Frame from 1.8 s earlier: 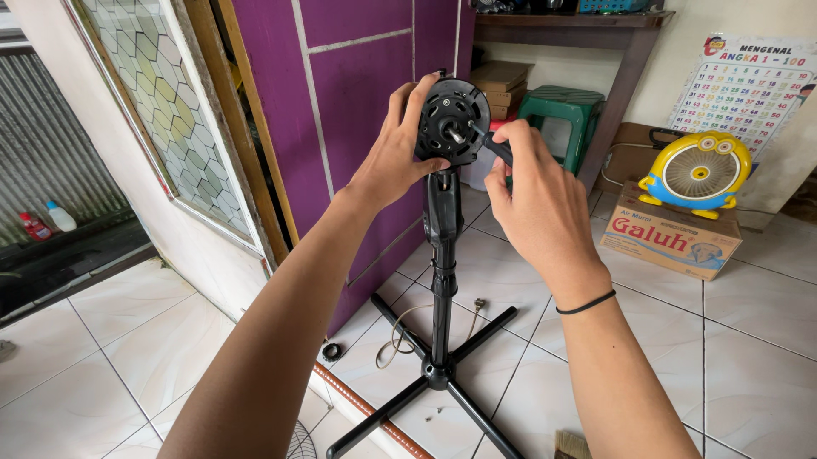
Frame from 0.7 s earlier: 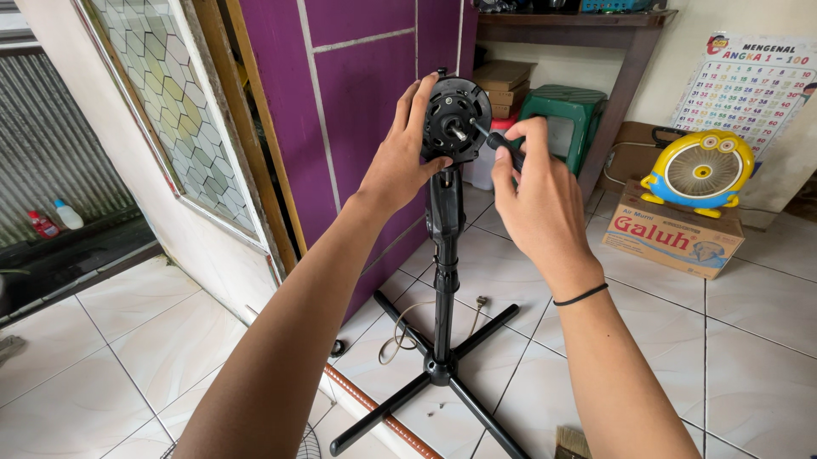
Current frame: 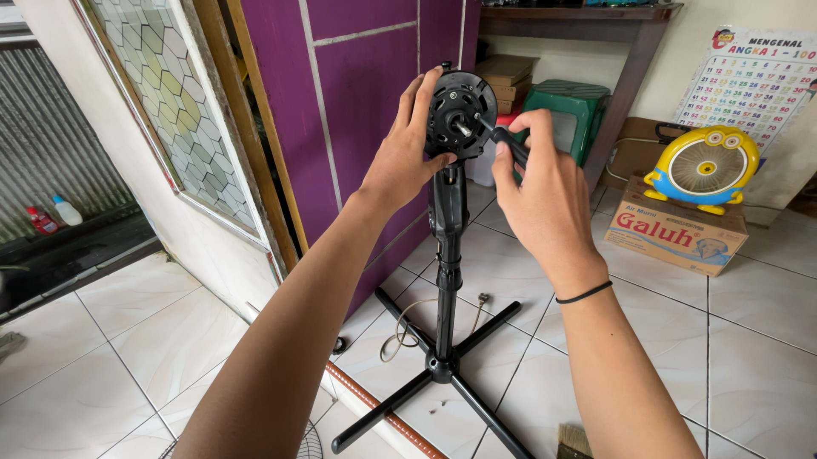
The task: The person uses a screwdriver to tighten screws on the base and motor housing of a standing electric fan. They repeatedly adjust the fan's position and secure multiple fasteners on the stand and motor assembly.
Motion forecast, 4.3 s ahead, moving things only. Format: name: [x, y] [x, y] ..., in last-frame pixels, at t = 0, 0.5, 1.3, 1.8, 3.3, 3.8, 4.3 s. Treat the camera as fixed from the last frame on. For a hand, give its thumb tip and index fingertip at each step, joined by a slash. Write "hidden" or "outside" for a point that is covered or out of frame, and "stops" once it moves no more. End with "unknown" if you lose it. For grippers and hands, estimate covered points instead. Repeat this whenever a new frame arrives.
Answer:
right hand: [502, 147]/[518, 133] [514, 138]/[524, 145] [509, 139]/[525, 136] [514, 130]/[526, 136] [514, 148]/[531, 128] stops

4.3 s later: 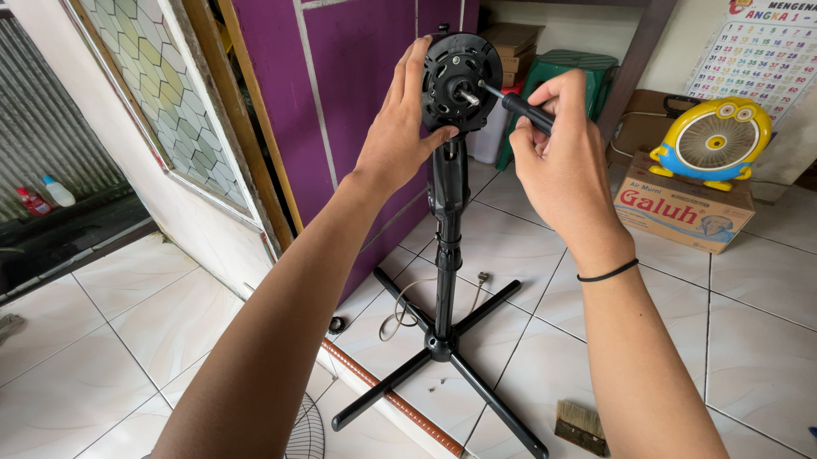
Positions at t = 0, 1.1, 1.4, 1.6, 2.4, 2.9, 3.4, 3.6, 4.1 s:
black-handled screwdriver: [516, 105] [518, 108] [514, 108] [517, 107] [512, 91] [510, 94] [515, 90] stops
right hand: [520, 116]/[540, 98] [520, 119]/[541, 102] [526, 108]/[536, 112] [520, 114]/[541, 100] [514, 103]/[542, 94] [516, 113]/[537, 98] [524, 108]/[546, 93] [524, 96]/[552, 97] [551, 110]/[524, 79]

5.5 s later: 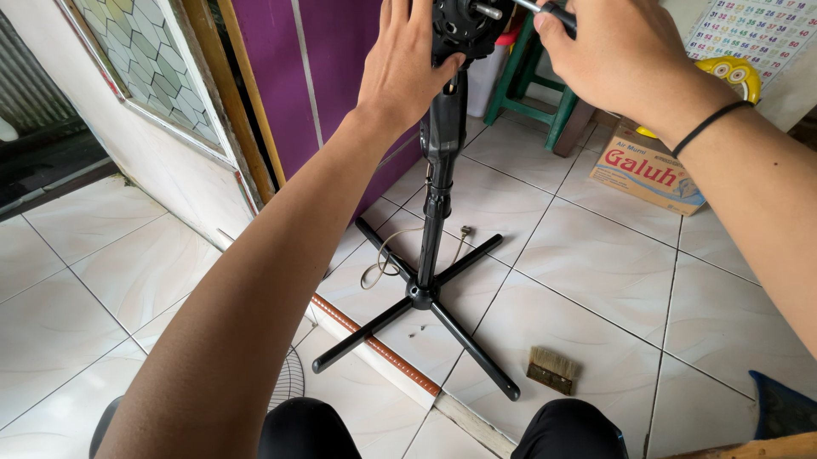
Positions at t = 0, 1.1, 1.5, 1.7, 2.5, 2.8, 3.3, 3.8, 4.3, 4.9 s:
black-handled screwdriver: [549, 11] [465, 255] [458, 277] [457, 285] [457, 297] [456, 298] [462, 297] [463, 287] [435, 274] [428, 275]
black standing fan body: [442, 150] [431, 212] stops
small metal screw: [423, 328] [423, 328] [423, 328] [423, 328] hidden hidden hidden [433, 274] [410, 255] [405, 248]
left hand: [456, 59]/outside [427, 258]/[417, 222] [424, 284]/[422, 269] [418, 300]/[415, 291] [422, 338]/[418, 316] [416, 334]/[419, 317] [422, 331]/[422, 313] [429, 273]/[430, 276] [406, 254]/[411, 252] [403, 247]/[409, 250]
right hand: [542, 24]/[558, 15] [457, 256]/[466, 248] [453, 278]/[459, 268] [453, 290]/[457, 278] [454, 304]/[459, 295] [453, 306]/[459, 296] [458, 304]/[463, 295] [458, 289]/[455, 267] [431, 284]/[421, 244] [423, 286]/[410, 245]

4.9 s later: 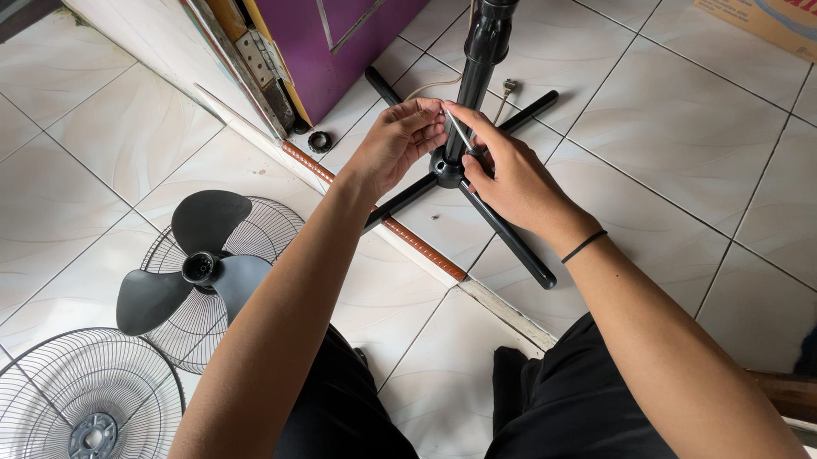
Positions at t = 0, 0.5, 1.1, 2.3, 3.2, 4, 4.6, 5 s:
black-handled screwdriver: [471, 149] [473, 152] [474, 154] [476, 148] [478, 147] [474, 126] [497, 107] outside
small metal screw: [442, 108] [444, 111] [444, 114] [444, 112] [449, 107] [451, 88] [476, 61] outside
left hand: [435, 107]/[443, 110] [437, 108]/[441, 110] [437, 110]/[441, 110] [438, 108]/[440, 108] [443, 109]/[446, 105] [445, 92]/[449, 97] [464, 62]/[467, 69] outside
right hand: [462, 164]/[447, 103] [463, 164]/[449, 109] [464, 167]/[452, 115] [465, 156]/[454, 119] [462, 153]/[455, 102] [462, 136]/[456, 84] [481, 111]/[476, 57] outside

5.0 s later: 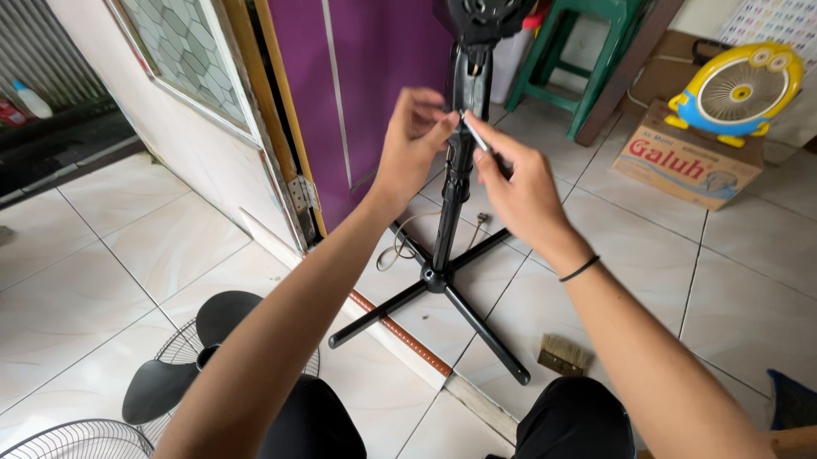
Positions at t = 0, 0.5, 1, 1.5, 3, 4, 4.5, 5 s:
black-handled screwdriver: [488, 149] [522, 34] [504, 13] [481, 8] outside [541, 2] stops
black standing fan body: [463, 134] [464, 128] [462, 129] [453, 118] [443, 116] [459, 122] stops
small metal screw: [461, 113] [485, 1] outside outside outside outside stops
left hand: [455, 117]/[439, 99] [470, 74]/outside [463, 61]/outside [459, 59]/outside [479, 67]/outside [478, 47]/outside stops
right hand: [476, 154]/[468, 112] [511, 39]/outside [499, 12]/outside [476, 11]/outside [516, 12]/outside [554, 9]/outside [550, 8]/outside [549, 9]/outside

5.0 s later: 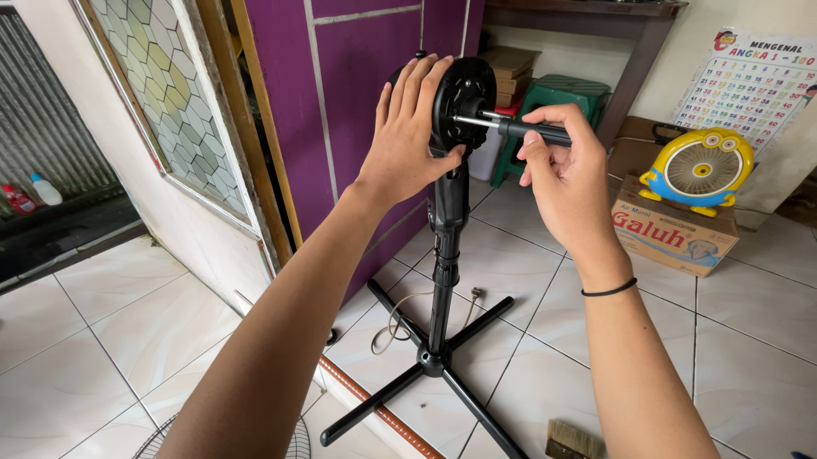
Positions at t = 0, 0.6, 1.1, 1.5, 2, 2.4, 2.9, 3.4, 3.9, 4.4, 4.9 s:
right hand: [524, 135]/[527, 124] [524, 128]/[526, 120] [528, 135]/[534, 117] [536, 131]/[540, 145] [530, 121]/[536, 120] [528, 118]/[532, 136] [528, 130]/[536, 116] [527, 122]/[534, 129] [529, 120]/[528, 148] [523, 131]/[530, 130] [512, 146]/[510, 124]

